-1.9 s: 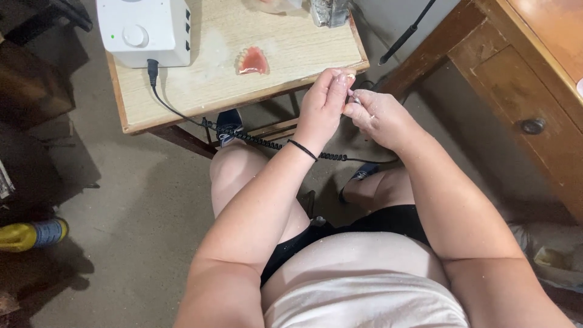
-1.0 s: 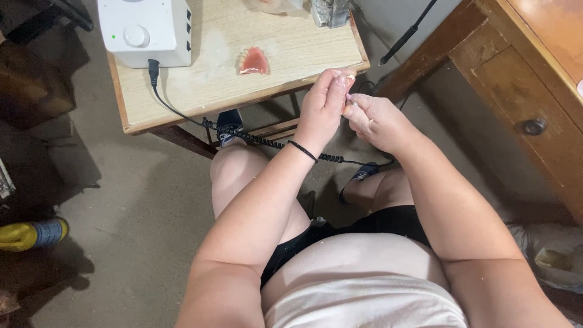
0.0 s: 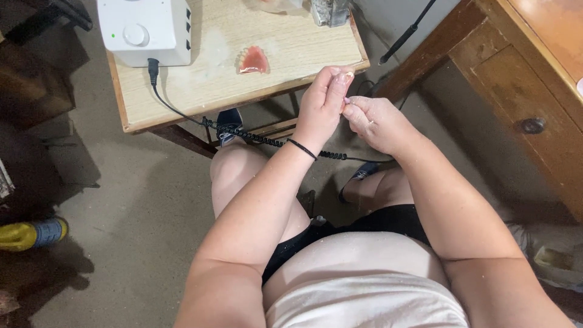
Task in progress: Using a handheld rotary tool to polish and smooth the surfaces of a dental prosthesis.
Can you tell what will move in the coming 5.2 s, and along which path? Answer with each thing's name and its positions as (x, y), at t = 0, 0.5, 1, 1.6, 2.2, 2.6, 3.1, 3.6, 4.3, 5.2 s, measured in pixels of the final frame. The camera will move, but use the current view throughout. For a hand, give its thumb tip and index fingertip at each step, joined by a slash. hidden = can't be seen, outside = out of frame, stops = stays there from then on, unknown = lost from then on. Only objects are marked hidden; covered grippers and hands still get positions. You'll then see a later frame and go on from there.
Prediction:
left hand: (342, 72)/(349, 79) (344, 71)/(353, 69) (344, 72)/(350, 72) (345, 74)/(349, 74) (344, 71)/(350, 76) (344, 71)/(351, 78) (343, 72)/(349, 77) (345, 72)/(350, 80) (342, 70)/(348, 66) (342, 75)/(341, 64)
right hand: (344, 107)/(353, 129) (342, 110)/(353, 127) (344, 111)/(352, 127) (341, 108)/(347, 119) (343, 107)/(346, 114) (344, 108)/(344, 115) (342, 108)/(344, 113) (343, 109)/(349, 116) (350, 105)/(365, 118) (342, 108)/(359, 125)

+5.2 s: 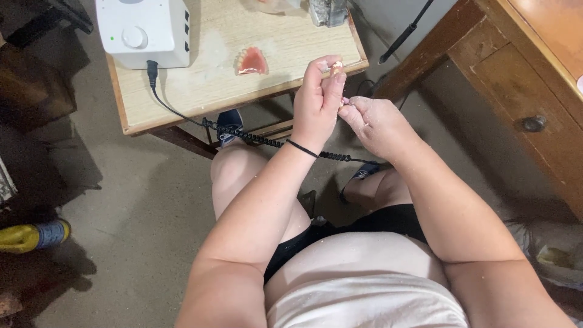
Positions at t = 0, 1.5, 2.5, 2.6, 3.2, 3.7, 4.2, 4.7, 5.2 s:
pink denture with white teeth: (338, 84) (344, 86) (344, 89) (344, 89) (344, 88) (341, 88) (343, 93) stops
corded rotary handpiece: (353, 108) (358, 107) (353, 109) (353, 109) (354, 110) (366, 102) (359, 112) (355, 116) (353, 113)
left hand: (339, 75)/(338, 65) (345, 75)/(349, 69) (343, 73)/(352, 71) (344, 73)/(351, 72) (342, 72)/(350, 73) (339, 71)/(345, 66) (339, 76)/(348, 74) (342, 77)/(347, 75) (338, 75)/(341, 75)
right hand: (340, 109)/(357, 125) (341, 111)/(366, 124) (340, 110)/(345, 111) (340, 110)/(345, 112) (342, 112)/(351, 114) (351, 105)/(364, 111) (345, 112)/(353, 127) (343, 113)/(346, 125) (341, 110)/(347, 121)

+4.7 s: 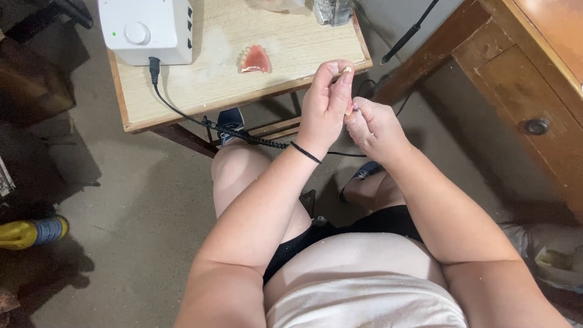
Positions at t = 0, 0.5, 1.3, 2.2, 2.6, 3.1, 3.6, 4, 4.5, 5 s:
right hand: (348, 112)/(350, 124) (346, 109)/(351, 120) (342, 112)/(363, 128) (343, 115)/(360, 124) (348, 109)/(356, 126) (347, 110)/(351, 133) (347, 109)/(354, 129) stops

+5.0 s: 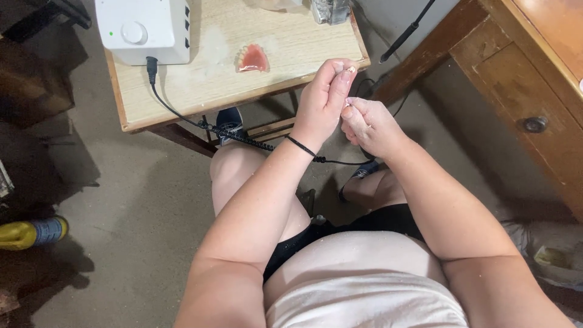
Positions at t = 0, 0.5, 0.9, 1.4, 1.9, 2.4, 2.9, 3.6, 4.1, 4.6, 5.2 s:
corded rotary handpiece: (354, 109) (354, 109) (357, 106) (367, 100) (363, 104) (360, 107) (364, 103) (361, 105) (358, 107) (358, 105) (370, 94)
left hand: (346, 74)/(352, 70) (344, 72)/(349, 71) (349, 75)/(356, 78) (354, 73)/(362, 80) (352, 73)/(359, 79) (348, 71)/(355, 76) (349, 75)/(355, 83) (348, 71)/(355, 79) stops
right hand: (343, 107)/(350, 126) (341, 106)/(352, 127) (341, 109)/(356, 119) (340, 112)/(358, 108) (340, 113)/(355, 117) (342, 111)/(354, 124) (343, 111)/(355, 120) (340, 109)/(354, 125) (340, 109)/(354, 129) (337, 105)/(354, 116) (343, 108)/(365, 106)

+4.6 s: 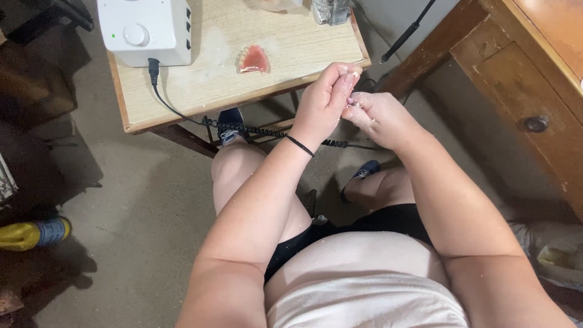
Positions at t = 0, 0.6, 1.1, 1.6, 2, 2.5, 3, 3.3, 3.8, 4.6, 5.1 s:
corded rotary handpiece: (358, 105) (369, 93) (366, 97) (362, 102) (357, 105) (370, 91) (364, 94) (363, 94) (359, 95) (356, 98) (387, 92)
right hand: (337, 104)/(354, 116) (343, 108)/(365, 105) (342, 109)/(361, 109) (339, 108)/(356, 116) (342, 108)/(351, 122) (349, 97)/(363, 105) (344, 96)/(354, 103) (345, 96)/(354, 106) (346, 99)/(354, 112) (348, 100)/(348, 107) (352, 94)/(357, 80)

